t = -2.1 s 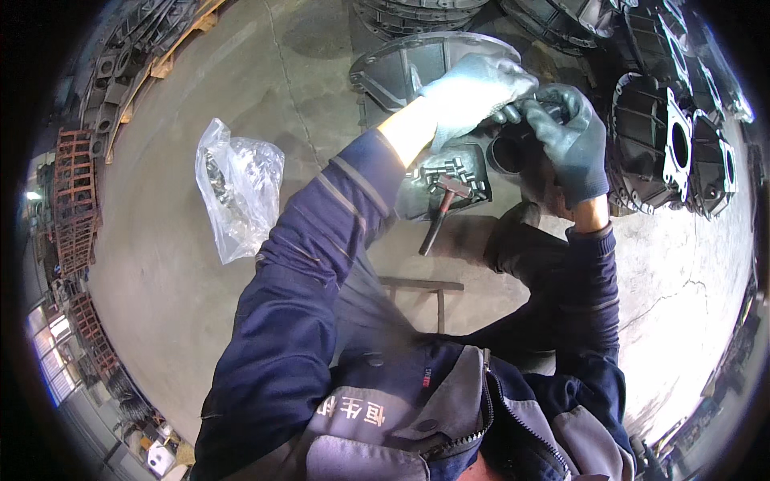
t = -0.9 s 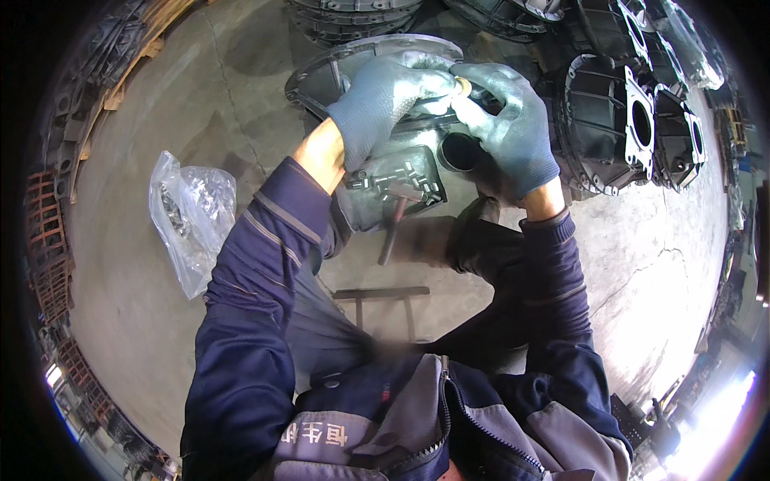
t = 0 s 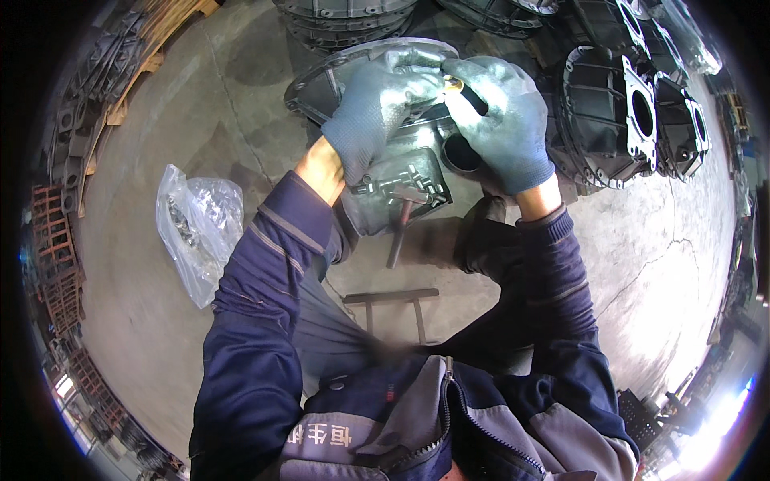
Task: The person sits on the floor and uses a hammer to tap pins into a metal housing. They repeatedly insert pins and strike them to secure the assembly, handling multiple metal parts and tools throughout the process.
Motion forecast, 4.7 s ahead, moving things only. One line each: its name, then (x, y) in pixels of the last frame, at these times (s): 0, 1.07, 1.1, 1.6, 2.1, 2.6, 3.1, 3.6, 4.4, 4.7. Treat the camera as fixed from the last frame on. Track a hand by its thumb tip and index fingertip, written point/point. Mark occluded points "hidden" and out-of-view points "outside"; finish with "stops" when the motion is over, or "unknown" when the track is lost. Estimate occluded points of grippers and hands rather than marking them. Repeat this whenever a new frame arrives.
brass bushing: (452, 85) (481, 142) (478, 143) (461, 154) (460, 157) (460, 155) (481, 140) (466, 64) (442, 71) (440, 71)
gray metal bell housing: (361, 84) (390, 90) (391, 90) (394, 88) (393, 88) (392, 89) (389, 81) stops
left hand: (433, 85)/(439, 70) (396, 47)/(369, 50) (395, 45)/(370, 49) (398, 47)/(366, 53) (397, 46)/(366, 50) (395, 48)/(365, 52) (400, 29)/(377, 42) (391, 32)/(377, 40) (391, 31)/(377, 38) unknown
right hand: (455, 94)/(455, 72) (477, 147)/(485, 136) (475, 148)/(480, 139) (459, 153)/(466, 149) (459, 160)/(466, 161) (456, 155)/(462, 154) (473, 143)/(480, 137) (463, 73)/(468, 60) (441, 75)/(450, 66) (437, 78)/(449, 64)

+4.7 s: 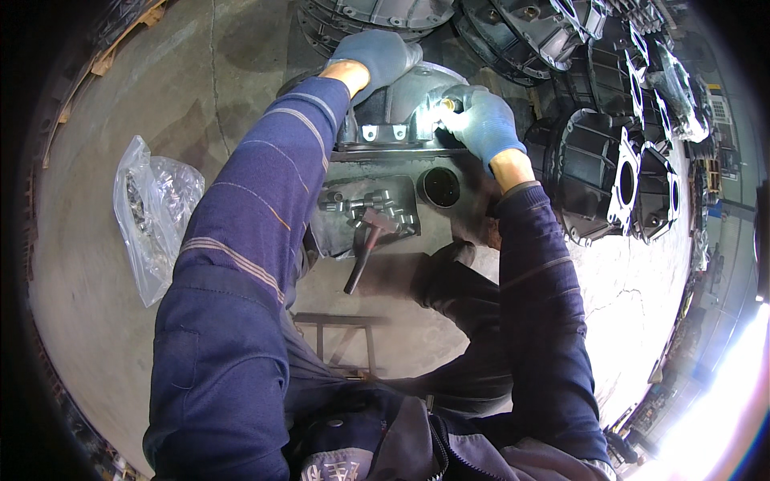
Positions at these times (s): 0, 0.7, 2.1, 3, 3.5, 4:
red-handled hammer: (369, 244) (369, 244) (379, 236) (473, 131) (476, 131) (375, 238)
right hand: (444, 112)/(458, 100) (440, 113)/(449, 101) (366, 252)/(358, 256) (464, 170)/(480, 165) (466, 167)/(482, 163) (363, 251)/(359, 256)

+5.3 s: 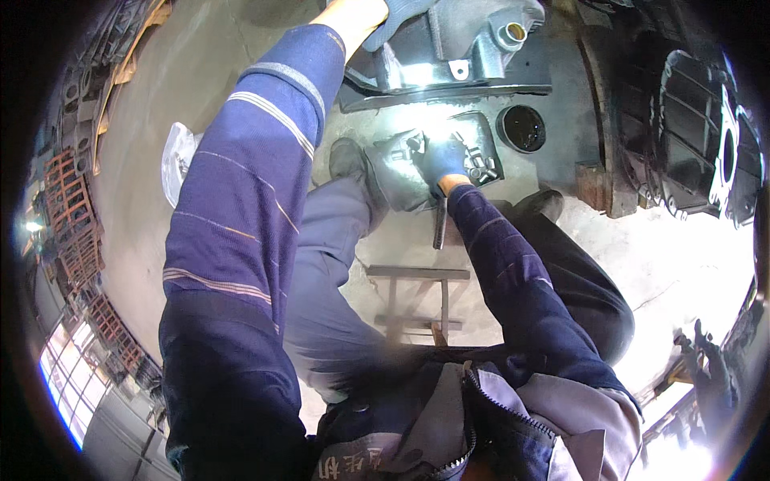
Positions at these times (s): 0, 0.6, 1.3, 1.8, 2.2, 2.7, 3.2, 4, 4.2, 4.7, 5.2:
red-handled hammer: (440, 214) (440, 214) (440, 214) (440, 214) (440, 214) (444, 183) (551, 159) (644, 201) (640, 200) hidden hidden
steel driver pin: hidden (415, 140) (575, 77) (518, 31) stops
gray metal bell housing: (443, 46) (449, 41) (448, 35) (450, 38) (452, 38) (458, 36) (458, 34) (421, 15) (445, 29) (444, 43) (449, 42)
right hand: (421, 148)/(427, 142) (412, 153)/(418, 144) (581, 62)/(559, 63) (525, 14)/(525, 29) (544, 82)/(558, 87) (432, 192)/(424, 201) (520, 183)/(512, 191) (563, 196)/(557, 189) (572, 213)/(566, 210) unknown

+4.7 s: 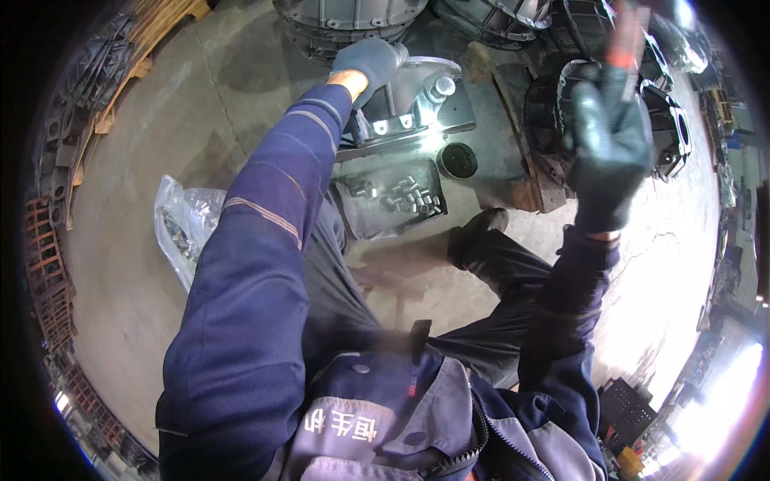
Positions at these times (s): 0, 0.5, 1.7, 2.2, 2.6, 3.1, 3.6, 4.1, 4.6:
red-handled hammer: (626, 42) (554, 65) (642, 21) (625, 17) (503, 89) (478, 98) (476, 115) (508, 98) (637, 88)
left hand: (402, 50)/(384, 56) (402, 50)/(387, 57) (406, 53)/(390, 57) (410, 48)/(392, 57) (415, 53)/(396, 60) stops
right hand: (581, 94)/(589, 85) (534, 119)/(545, 119) (590, 66)/(596, 64) (585, 71)/(587, 78) (510, 140)/(521, 132) (488, 141)/(498, 138) (480, 145)/(491, 147) (497, 138)/(502, 140) (540, 93)/(539, 97)

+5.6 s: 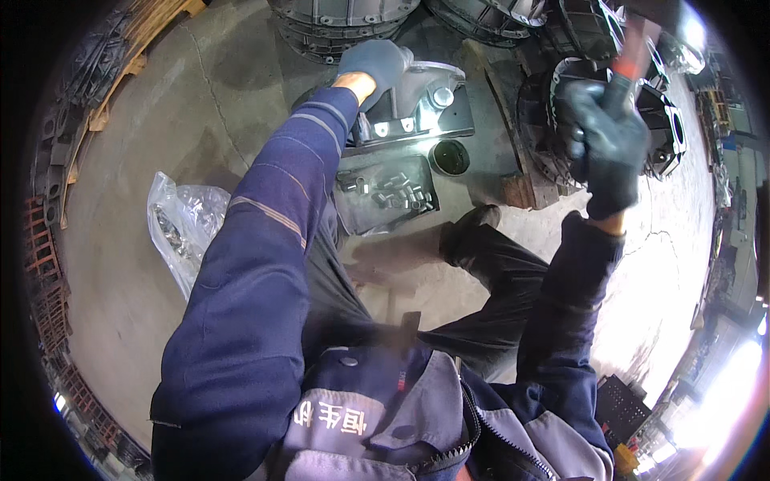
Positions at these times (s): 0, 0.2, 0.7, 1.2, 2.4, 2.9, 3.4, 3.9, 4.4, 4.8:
red-handled hammer: (633, 54) (468, 117) (484, 146) (459, 129) (411, 204) stops
steel driver pin: (442, 97) (442, 97) (442, 97) hidden (449, 103) (398, 198) hidden hidden hidden hidden
gray metal bell housing: (398, 102) (396, 103) (400, 102) (401, 101) (405, 103) (420, 94) (417, 89) (409, 82) (475, 53) (618, 72)
left hand: (404, 53)/(392, 59) (407, 53)/(394, 59) (406, 54)/(393, 58) (407, 46)/(395, 50) (403, 54)/(388, 61) (408, 58)/(379, 74) (400, 99)/(387, 89) (400, 111)/(387, 102) (434, 129)/(432, 80) (592, 150)/(558, 115)
right hand: (564, 102)/(564, 100) (466, 166)/(472, 173) (456, 190)/(462, 194) (447, 169)/(459, 175) (442, 92)/(461, 82) (394, 195)/(397, 195) (390, 166)/(392, 157) (405, 159)/(399, 157) (443, 170)/(445, 165) (517, 207)/(521, 203)

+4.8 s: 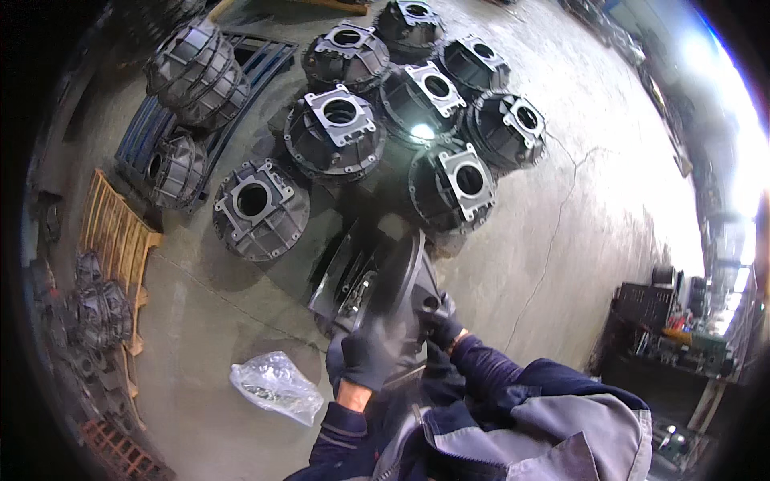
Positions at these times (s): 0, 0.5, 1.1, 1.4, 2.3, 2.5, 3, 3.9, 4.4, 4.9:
gray metal bell housing: (395, 303) (459, 251) (521, 190) (495, 183) (453, 185) (451, 186) (454, 182) (440, 179) stops
gray metal bell housing: (261, 209) (261, 209) (261, 209) (261, 209) (261, 209) (261, 209) (261, 209) (256, 211) (269, 206) (307, 209)
left hand: (400, 329)/(388, 321) (474, 272)/(459, 268) (540, 219)/(521, 218) (436, 255)/(421, 252) (354, 403)/(355, 412) (366, 382)/(361, 396) (357, 242)/(346, 249) (243, 333)/(244, 332) (279, 388)/(282, 390) (264, 283)/(260, 277)
right hand: (417, 308)/(424, 295) (477, 261)/(467, 260) (540, 207)/(538, 189) (520, 167)/(510, 174) (469, 204)/(469, 194) (472, 203)/(468, 197) (479, 191)/(479, 181) (254, 213)/(266, 201) (250, 215)/(261, 206) (316, 185)/(312, 195)

